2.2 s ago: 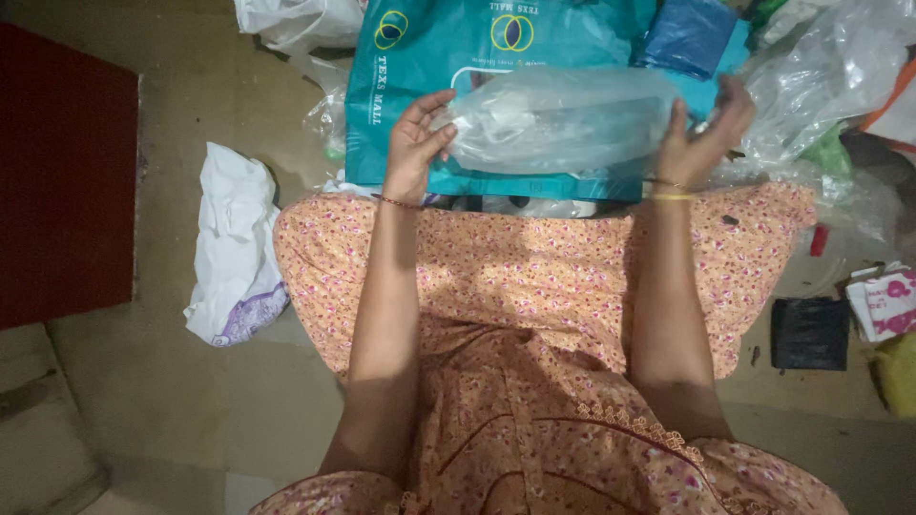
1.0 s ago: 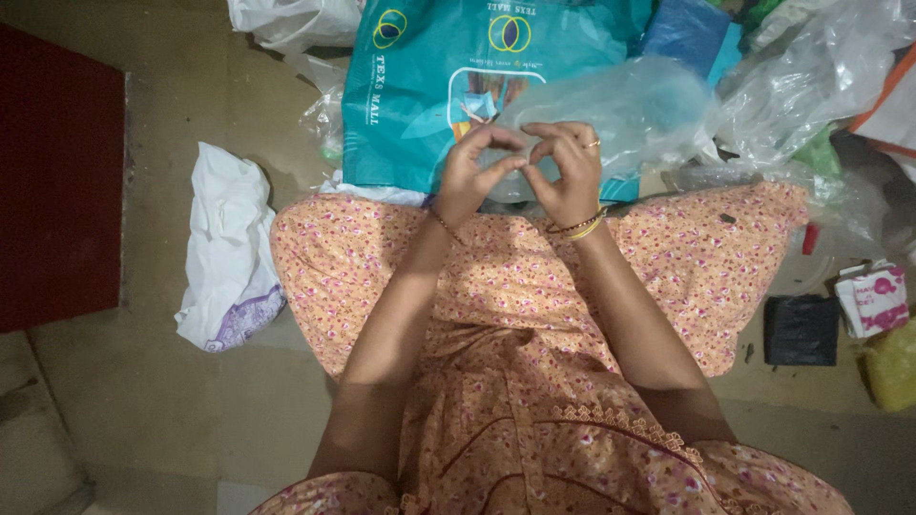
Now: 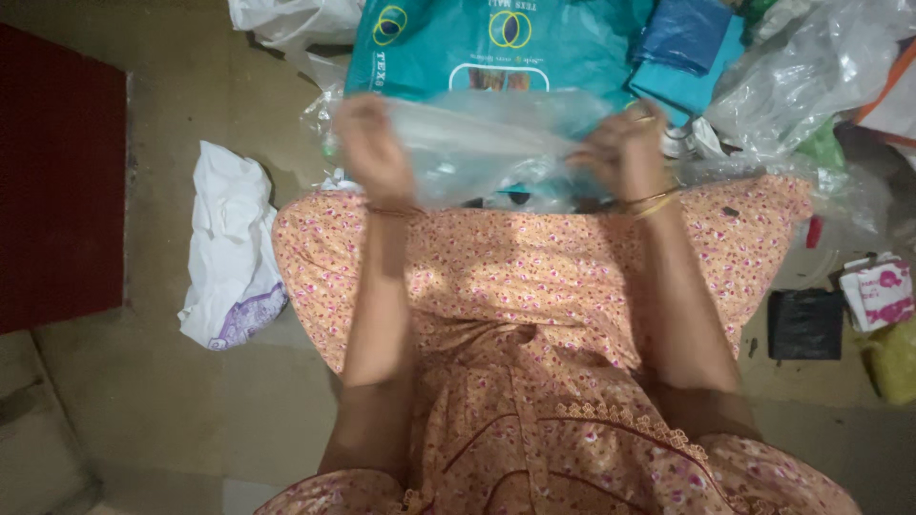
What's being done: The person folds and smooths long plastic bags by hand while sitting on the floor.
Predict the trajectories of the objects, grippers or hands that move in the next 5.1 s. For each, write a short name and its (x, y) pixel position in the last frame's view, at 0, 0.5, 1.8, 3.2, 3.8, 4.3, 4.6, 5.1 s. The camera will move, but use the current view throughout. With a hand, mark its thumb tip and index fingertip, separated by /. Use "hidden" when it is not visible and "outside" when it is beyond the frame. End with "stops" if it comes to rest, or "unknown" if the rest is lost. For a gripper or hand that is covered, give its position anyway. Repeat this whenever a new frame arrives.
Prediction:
long clear plastic bag: (487, 143) (566, 133) (586, 111) (578, 120) (644, 130) (616, 103) (578, 113) (544, 123)
left hand: (381, 108)/(376, 96) (395, 101)/(379, 88) (436, 145)/(441, 109) (437, 125)/(433, 107) (446, 146)/(455, 109) (456, 142)/(448, 156) (406, 110)/(420, 124) (413, 116)/(410, 127)
right hand: (566, 161)/(582, 153) (730, 86)/(746, 77) (734, 105)/(760, 82) (705, 115)/(753, 82) (785, 111)/(812, 92) (696, 132)/(787, 59) (717, 103)/(774, 55) (675, 110)/(682, 92)

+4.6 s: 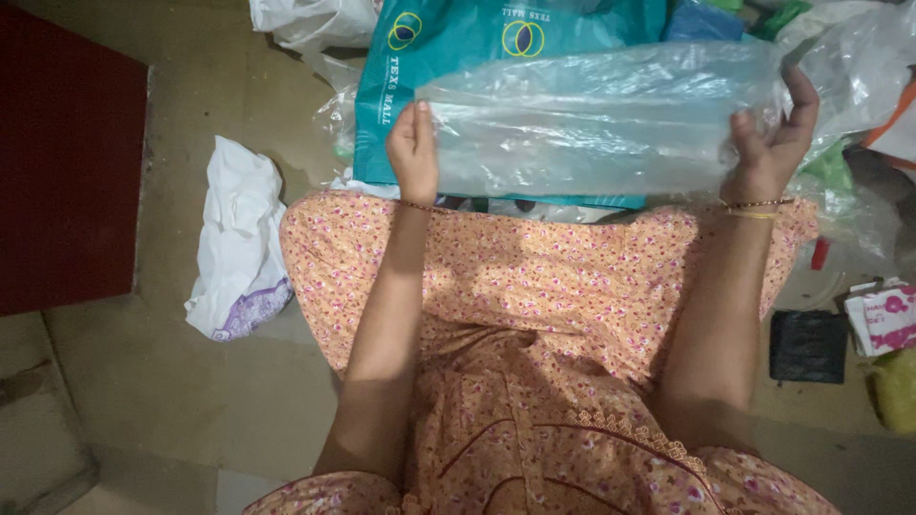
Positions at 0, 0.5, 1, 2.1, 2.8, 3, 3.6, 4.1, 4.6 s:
long clear plastic bag: (594, 122) (558, 130) (531, 136) (560, 148) (545, 151) (545, 146) (563, 144) (548, 103) (560, 135)
left hand: (422, 110)/(435, 126) (428, 117)/(424, 128) (402, 126)/(406, 123) (434, 128)/(426, 121) (443, 106)/(434, 104) (451, 105)/(448, 102) (457, 165)/(471, 157) (409, 110)/(419, 113) (402, 113)/(415, 121)
right hand: (733, 118)/(793, 72) (690, 123)/(698, 105) (654, 180)/(692, 102) (511, 166)/(495, 148) (655, 133)/(671, 117) (635, 134)/(647, 89) (689, 78)/(674, 96) (752, 75)/(701, 80) (700, 103)/(715, 91)

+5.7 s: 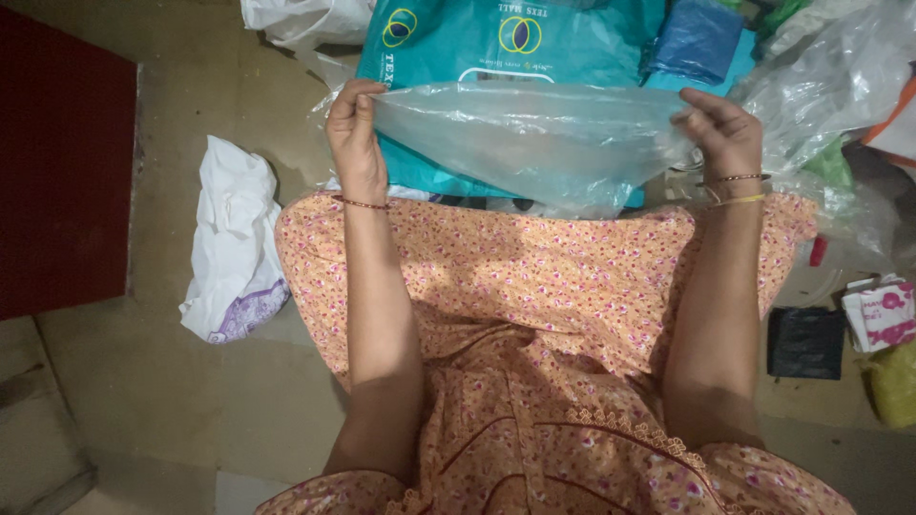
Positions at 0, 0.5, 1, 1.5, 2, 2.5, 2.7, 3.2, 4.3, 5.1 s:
long clear plastic bag: (530, 140) (502, 143) (494, 137) (505, 166) (537, 143) (574, 137) (568, 134) (591, 130) (586, 107) (575, 117)
left hand: (365, 95)/(378, 93) (325, 98)/(336, 91) (354, 98)/(361, 95) (459, 125)/(464, 129) (370, 73)/(371, 80) (431, 108)/(399, 96) (442, 142)/(408, 124) (457, 112)/(467, 100) (460, 150)/(454, 93) (461, 99)/(467, 84)
right hand: (687, 119)/(689, 95) (662, 149)/(659, 122) (715, 120)/(729, 111) (556, 148)/(553, 137) (688, 140)/(695, 132) (704, 105)/(746, 70) (630, 149)/(660, 106) (558, 151)/(544, 119) (574, 139)/(574, 132) (570, 144)/(597, 116)

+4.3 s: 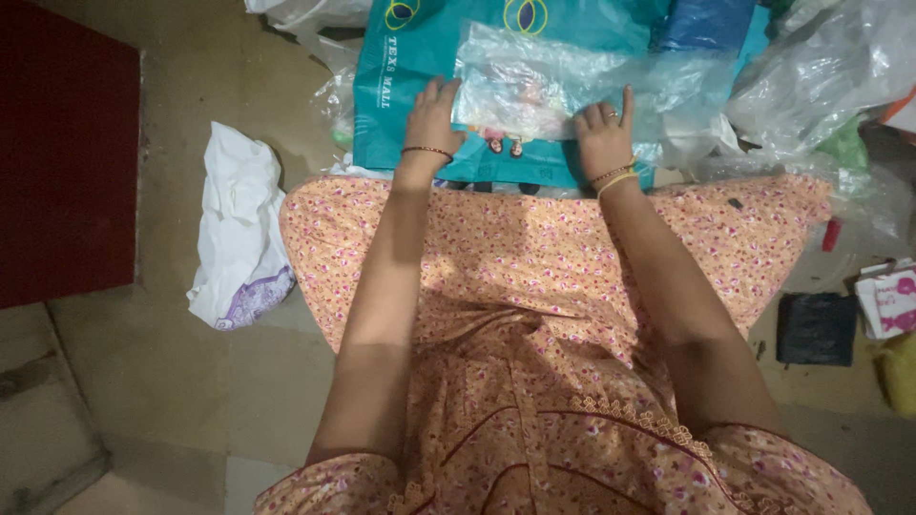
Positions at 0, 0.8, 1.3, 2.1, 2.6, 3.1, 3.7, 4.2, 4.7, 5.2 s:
long clear plastic bag: (594, 93) (583, 102) (533, 79) (528, 98) (529, 91) (525, 99) (529, 112) (513, 127) (513, 132) (510, 134)
left hand: (464, 138)/(458, 79) (465, 85)/(470, 69) (390, 56)/(391, 52) (368, 63)/(370, 59) (375, 63)/(377, 58) (368, 64)/(372, 60) (375, 66)/(375, 61) (366, 68)/(364, 70) (363, 68)/(370, 79) (365, 73)/(366, 79)
right hand: (582, 127)/(582, 120) (577, 131)/(606, 102) (655, 114)/(643, 110) (668, 113)/(680, 111) (644, 127)/(654, 94) (660, 113)/(674, 108) (669, 107)/(682, 76) (645, 132)/(650, 107) (671, 134)/(669, 139) (636, 160)/(644, 149)

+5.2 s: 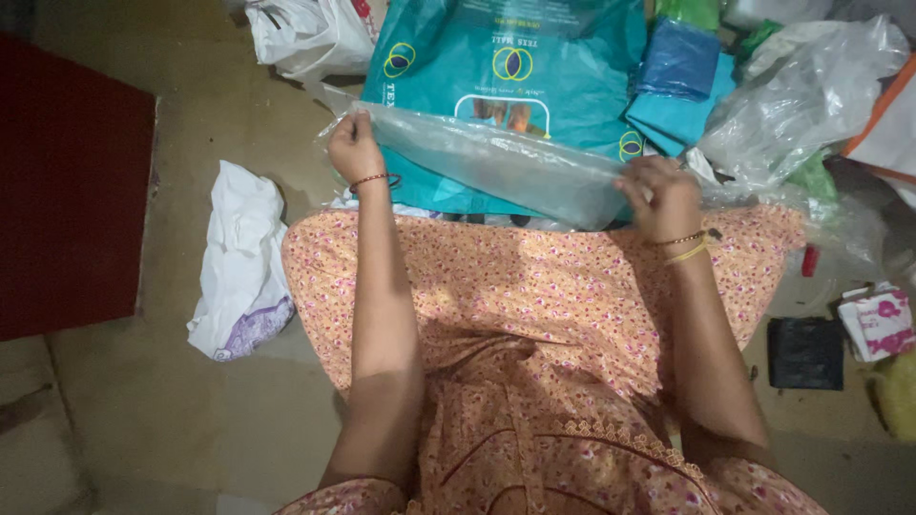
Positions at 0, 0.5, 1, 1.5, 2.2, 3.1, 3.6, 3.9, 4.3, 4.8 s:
long clear plastic bag: (498, 162) (544, 152) (534, 163) (536, 147) (533, 158) (537, 147) (538, 146) (544, 140) (549, 138) (516, 132)
left hand: (361, 110)/(361, 115) (392, 108)/(389, 119) (421, 131)/(396, 135) (404, 125)/(388, 125) (417, 137)/(401, 138) (424, 160)/(402, 140) (442, 158)/(413, 128) (422, 129)/(433, 110) (446, 133)/(445, 121) (406, 106)/(411, 107)
right hand: (616, 182)/(623, 171) (698, 104)/(714, 87) (644, 126)/(679, 101) (661, 121)/(662, 102) (642, 136)/(656, 111) (538, 188)/(535, 159) (545, 183)/(552, 155) (521, 189)/(530, 156) (530, 186)/(515, 159) (555, 167)/(547, 146)

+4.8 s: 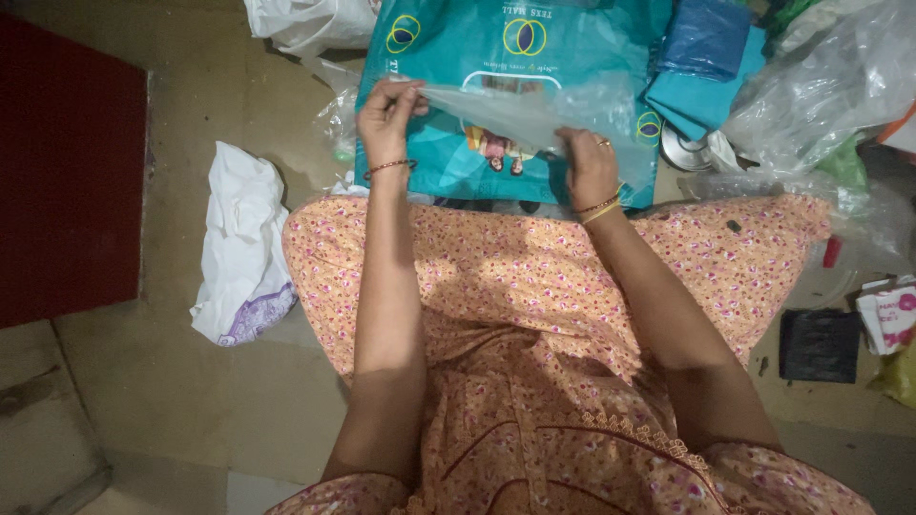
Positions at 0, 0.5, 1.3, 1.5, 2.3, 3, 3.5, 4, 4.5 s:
long clear plastic bag: (527, 117) (509, 114) (488, 121) (480, 119) (480, 114) (481, 116) (474, 116) (475, 122) (513, 109)
left hand: (412, 88)/(417, 88) (393, 84)/(396, 81) (385, 81)/(389, 83) (368, 85)/(375, 85) (357, 93)/(362, 93) stops
right hand: (566, 155)/(559, 132) (563, 147)/(574, 113) (556, 161)/(562, 153) (564, 167)/(568, 152) (551, 167)/(551, 152) (584, 148)/(587, 139) (557, 157)/(575, 130) (570, 153)/(576, 138) (645, 123)/(657, 113)

